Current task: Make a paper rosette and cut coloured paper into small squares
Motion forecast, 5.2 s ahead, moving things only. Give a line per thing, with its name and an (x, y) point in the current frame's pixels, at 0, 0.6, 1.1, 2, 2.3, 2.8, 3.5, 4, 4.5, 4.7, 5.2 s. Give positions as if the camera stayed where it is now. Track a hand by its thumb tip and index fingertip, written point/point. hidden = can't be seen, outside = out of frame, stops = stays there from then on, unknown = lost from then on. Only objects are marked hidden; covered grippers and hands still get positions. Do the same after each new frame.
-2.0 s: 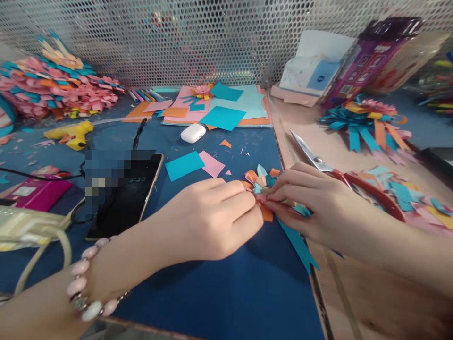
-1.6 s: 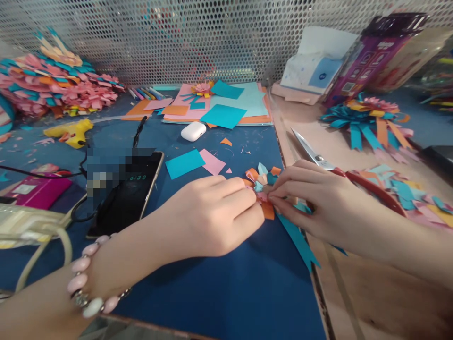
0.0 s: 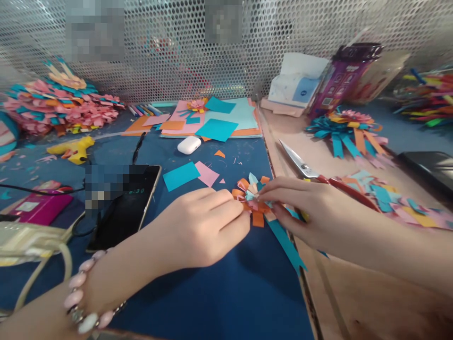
left hand: (243, 223)/(242, 222) (242, 223)/(241, 222) (241, 224)/(240, 223) (240, 215)/(239, 216) (243, 215)/(241, 216) (247, 220)/(241, 218) (248, 218)/(248, 215) (249, 218)/(246, 214) (251, 218)/(247, 215) (252, 218)/(249, 214) (253, 216)/(251, 212)
right hand: (277, 204)/(259, 207) (267, 209)/(261, 217) (257, 209)/(255, 211) (256, 207)/(254, 210) (257, 205)/(254, 210) (258, 205)/(252, 207) (257, 206)/(252, 206) (262, 204)/(255, 209) stops

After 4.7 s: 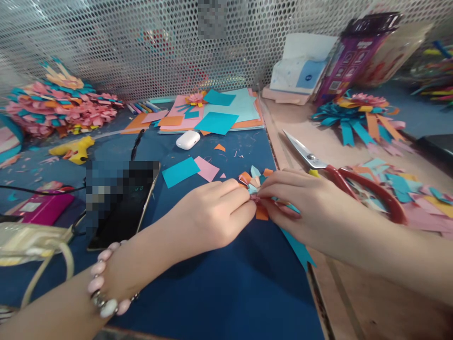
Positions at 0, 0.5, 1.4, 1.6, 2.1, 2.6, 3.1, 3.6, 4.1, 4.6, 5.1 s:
paper rosette with orange loops and three tails: (258, 194) (259, 194) (260, 193) (260, 193) (259, 193) (259, 194) (259, 193) (259, 194) (258, 193) (264, 200) (230, 184)
left hand: (254, 213)/(251, 209) (255, 211)/(254, 207) (254, 210)/(251, 209) (255, 209)/(251, 209) (253, 209)/(251, 206) (254, 207)/(251, 207) (254, 208)/(250, 206) (254, 210)/(252, 205) (244, 208)/(236, 202) (237, 198)/(234, 192) (215, 167)/(216, 153)
right hand: (264, 199)/(258, 204) (264, 199)/(257, 204) (266, 198)/(259, 204) (264, 199)/(258, 205) (267, 199)/(258, 205) (266, 198)/(260, 207) (267, 199)/(259, 207) (268, 199)/(261, 209) (275, 204)/(261, 216) (293, 164)/(273, 159) (274, 163)/(273, 131)

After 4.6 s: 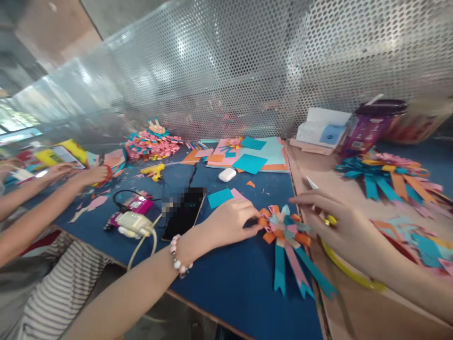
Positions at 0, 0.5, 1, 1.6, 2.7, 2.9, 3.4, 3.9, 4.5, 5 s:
paper rosette with orange loops and three tails: (283, 231) (258, 215) (271, 217) (271, 218) (272, 219) (272, 220) (272, 219) (272, 220) (273, 219) (273, 224)
left hand: (263, 225)/(261, 221) (250, 201)/(251, 192) (255, 201)/(256, 195) (258, 208)/(258, 209) (261, 208)/(261, 209) (260, 208)/(261, 208) (258, 207)/(259, 208) (259, 207)/(260, 207) (258, 209)/(257, 211) (265, 206)/(258, 201)
right hand: (304, 209)/(291, 203) (289, 206)/(293, 181) (280, 211)/(286, 195) (280, 213)/(286, 197) (279, 215)/(284, 199) (280, 215)/(284, 200) (279, 216)/(284, 200) (277, 217)/(283, 200) (279, 215)/(285, 199) (281, 216)/(287, 197)

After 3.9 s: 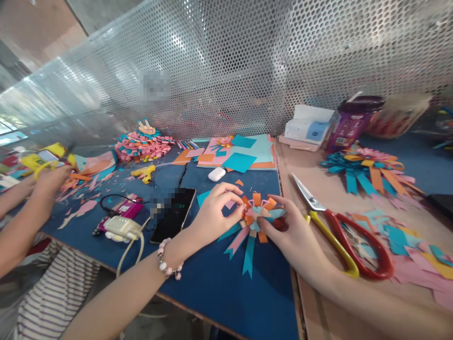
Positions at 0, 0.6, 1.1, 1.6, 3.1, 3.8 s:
paper rosette with orange loops and three tails: (256, 218) (256, 217) (255, 222) (256, 215) (262, 207) (240, 257)
left hand: (242, 206)/(243, 207) (240, 208)/(240, 210) (246, 205)/(241, 200) (250, 213)/(243, 195) (218, 183)/(218, 173) (229, 211)/(222, 203)
right hand: (260, 215)/(266, 198) (261, 214)/(268, 197) (262, 214)/(270, 195) (265, 210)/(272, 191) (276, 204)/(282, 189) (252, 204)/(240, 200)

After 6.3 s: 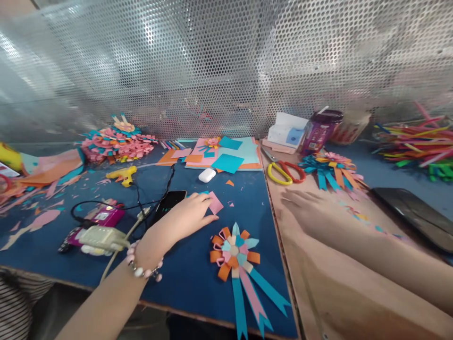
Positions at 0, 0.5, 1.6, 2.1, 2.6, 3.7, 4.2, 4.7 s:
teal and pink paper pieces: (213, 201) (213, 201) (213, 201) (213, 201) (210, 201) (186, 171) (165, 166) (167, 167)
left hand: (217, 216)/(214, 206) (218, 220)/(214, 206) (215, 221)/(212, 204) (216, 221)/(213, 204) (208, 209)/(208, 190) (190, 168)/(189, 171) (171, 161)/(168, 158) (169, 161)/(168, 156)

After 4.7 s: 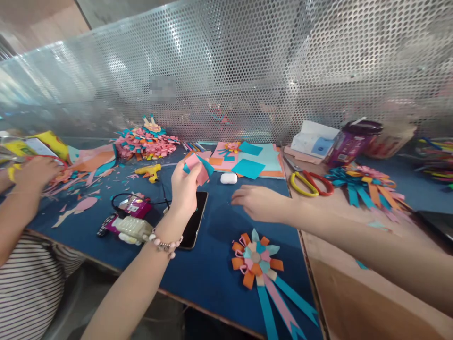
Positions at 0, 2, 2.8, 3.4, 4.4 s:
teal and pink paper pieces: (199, 169) (211, 174) (219, 182) (223, 185) (225, 207)
left hand: (202, 163)/(199, 159) (216, 169)/(213, 163) (226, 179)/(224, 171) (229, 184)/(228, 172) (229, 195)/(229, 172)

